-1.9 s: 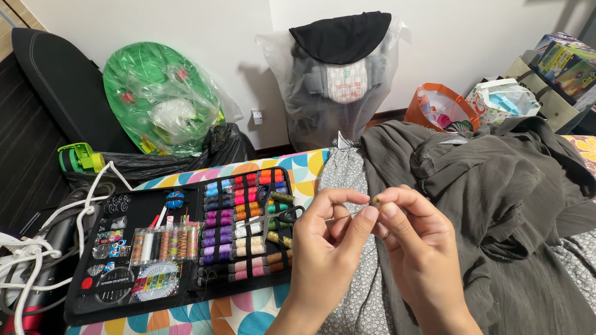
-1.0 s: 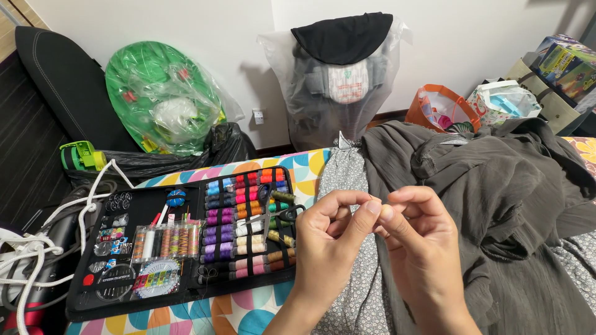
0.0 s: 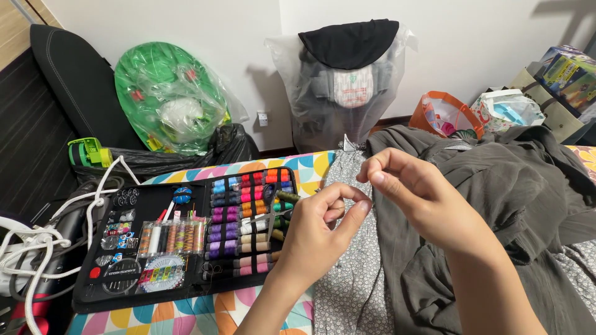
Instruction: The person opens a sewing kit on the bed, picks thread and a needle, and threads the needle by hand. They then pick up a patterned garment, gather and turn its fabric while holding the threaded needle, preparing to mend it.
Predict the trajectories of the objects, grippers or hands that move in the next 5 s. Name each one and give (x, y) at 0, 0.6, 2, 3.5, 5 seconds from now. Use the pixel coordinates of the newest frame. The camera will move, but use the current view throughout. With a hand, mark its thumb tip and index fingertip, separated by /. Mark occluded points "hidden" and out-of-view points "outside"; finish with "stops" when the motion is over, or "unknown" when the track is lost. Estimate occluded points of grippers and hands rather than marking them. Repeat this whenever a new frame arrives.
sewing needle: (371, 203) (368, 212) (330, 208) (340, 201) (250, 185)
olive green thread: (372, 189) (375, 163) (343, 217) (342, 197) (369, 164)
left hand: (367, 206)/(362, 206) (361, 215)/(364, 214) (320, 208)/(327, 211) (335, 205)/(342, 208) (246, 188)/(244, 195)
right hand: (372, 176)/(368, 182) (388, 122)/(378, 133) (369, 189)/(364, 170) (347, 199)/(325, 185) (413, 148)/(403, 147)

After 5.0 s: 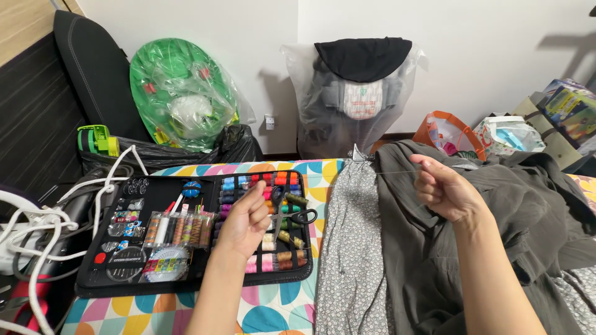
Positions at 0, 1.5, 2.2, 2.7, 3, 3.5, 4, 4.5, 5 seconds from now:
sewing needle: (264, 183) (344, 186) (342, 187) (342, 189) (345, 193) (344, 200) (334, 207) (313, 212) hidden
olive green thread: (382, 173) (349, 188) (349, 164) (355, 156) (360, 152) (366, 155) (367, 159) (373, 152) (362, 178)
left hand: (259, 186)/(257, 192) (339, 187)/(342, 187) (337, 190)/(342, 191) (337, 192)/(343, 192) (337, 196)/(342, 198) (335, 203)/(340, 203) (326, 207)/(332, 205) (307, 213)/(309, 218) (300, 234)/(299, 229)
right hand: (426, 162)/(416, 159) (361, 177)/(336, 173) (363, 134)/(357, 144) (373, 121)/(366, 128) (384, 111)/(376, 119) (395, 111)/(387, 115) (404, 116)/(397, 121) (405, 130)/(400, 136) (380, 168)/(374, 175)

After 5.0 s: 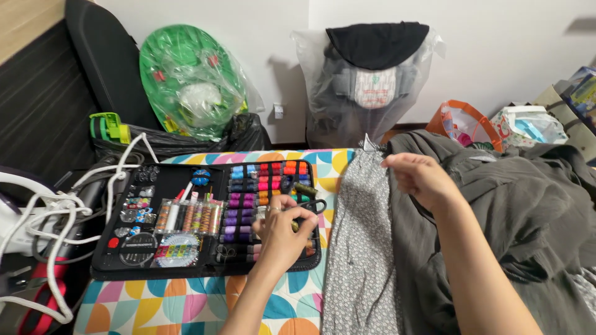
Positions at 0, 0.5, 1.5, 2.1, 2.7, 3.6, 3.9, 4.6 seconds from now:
grey floral patterned garment: (361, 242) (361, 242) (361, 242) (361, 242) (361, 242) (361, 242) (361, 242) (375, 208)
olive green thread: (374, 170) (376, 187) (401, 183) (362, 202) (361, 203) hidden hidden hidden
left hand: (310, 226)/(309, 221) (375, 195)/(372, 181) (283, 182)/(282, 174) (358, 195)/(353, 203) (359, 197)/(358, 203) (372, 165)/(369, 154) (365, 155)/(361, 150) (366, 182)/(370, 170)
right hand: (394, 160)/(387, 167) (380, 192)/(375, 199) (432, 176)/(425, 184) (378, 206)/(368, 207) (485, 185)/(427, 165) (380, 209)/(372, 209) (405, 186)/(395, 185) (432, 100)/(424, 107)

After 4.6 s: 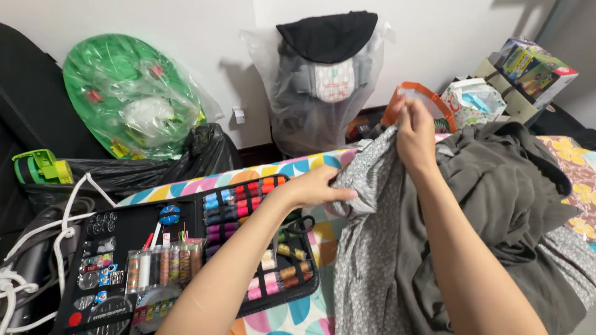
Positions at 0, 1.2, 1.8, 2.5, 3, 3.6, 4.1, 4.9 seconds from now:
grey floral patterned garment: (368, 219) (371, 209) (379, 208) (378, 238) (368, 246) stops
sewing needle: hidden hidden (409, 87) hidden hidden (383, 222) (390, 193) (379, 202)
left hand: (354, 194)/(354, 178) (355, 149)/(362, 149) (365, 167)/(374, 169) (388, 210)/(388, 200) (371, 217)/(371, 204) (370, 249)/(372, 226) (365, 246)/(365, 220) (343, 236)/(349, 215)
right hand: (403, 104)/(396, 110) (394, 153)/(377, 148) (410, 90)/(402, 103) (466, 114)/(447, 116) (491, 173)/(471, 172) (397, 234)/(386, 223) (413, 191)/(400, 196) (393, 197)/(386, 204)

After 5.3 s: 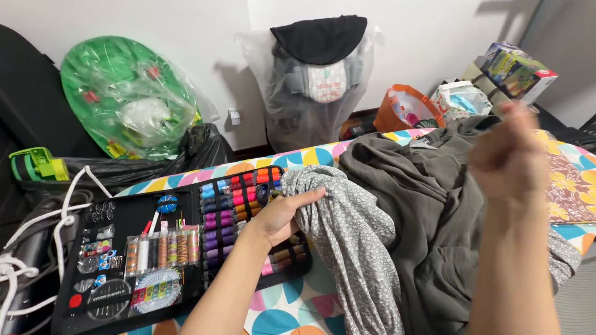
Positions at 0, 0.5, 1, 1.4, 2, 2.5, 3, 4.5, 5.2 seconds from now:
grey floral patterned garment: (349, 233) (348, 230) (351, 230) (350, 228) (354, 226) (351, 223) (346, 219) (353, 225) (350, 227)
sewing needle: (370, 186) (372, 186) (375, 185) (361, 212) (378, 223) (374, 219) (364, 233) stops
left hand: (321, 192)/(331, 188) (324, 181)/(332, 182) (332, 190)/(336, 183) (339, 194)/(342, 184) (358, 216)/(361, 200) (356, 224)/(358, 199) (350, 221)/(349, 199) (354, 229)/(351, 205) (353, 230)/(352, 207)
right hand: (514, 114)/(504, 120) (487, 142)/(471, 130) (386, 186)/(380, 189) (369, 213)/(364, 213) (385, 231)/(380, 225) (385, 228)/(380, 221) (375, 249)/(369, 235) stops

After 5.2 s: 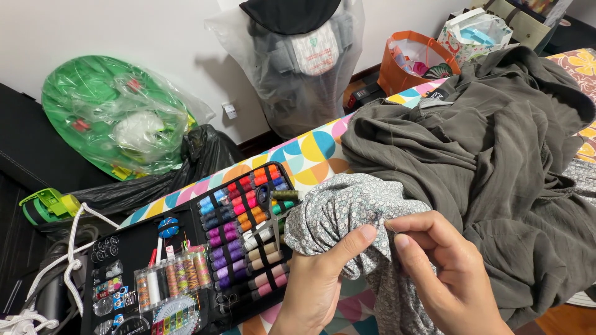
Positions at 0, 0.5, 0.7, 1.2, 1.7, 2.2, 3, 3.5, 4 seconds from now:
sewing needle: (386, 227) (387, 232) (396, 234) (393, 229) (397, 225) (410, 223) (403, 211) (415, 206) (403, 220)
left hand: (368, 232)/(363, 201) (369, 235)/(363, 204) (372, 235)/(367, 205) (377, 235)/(374, 209) (381, 232)/(377, 204) (379, 230)/(371, 197) (373, 212)/(370, 192) (378, 212)/(369, 189) (380, 215)/(372, 194)
right hand: (403, 244)/(392, 229) (405, 247)/(397, 233) (414, 249)/(405, 235) (410, 246)/(400, 231) (416, 240)/(404, 226) (430, 236)/(421, 222) (422, 233)/(408, 212) (432, 228)/(422, 209) (412, 230)/(416, 222)

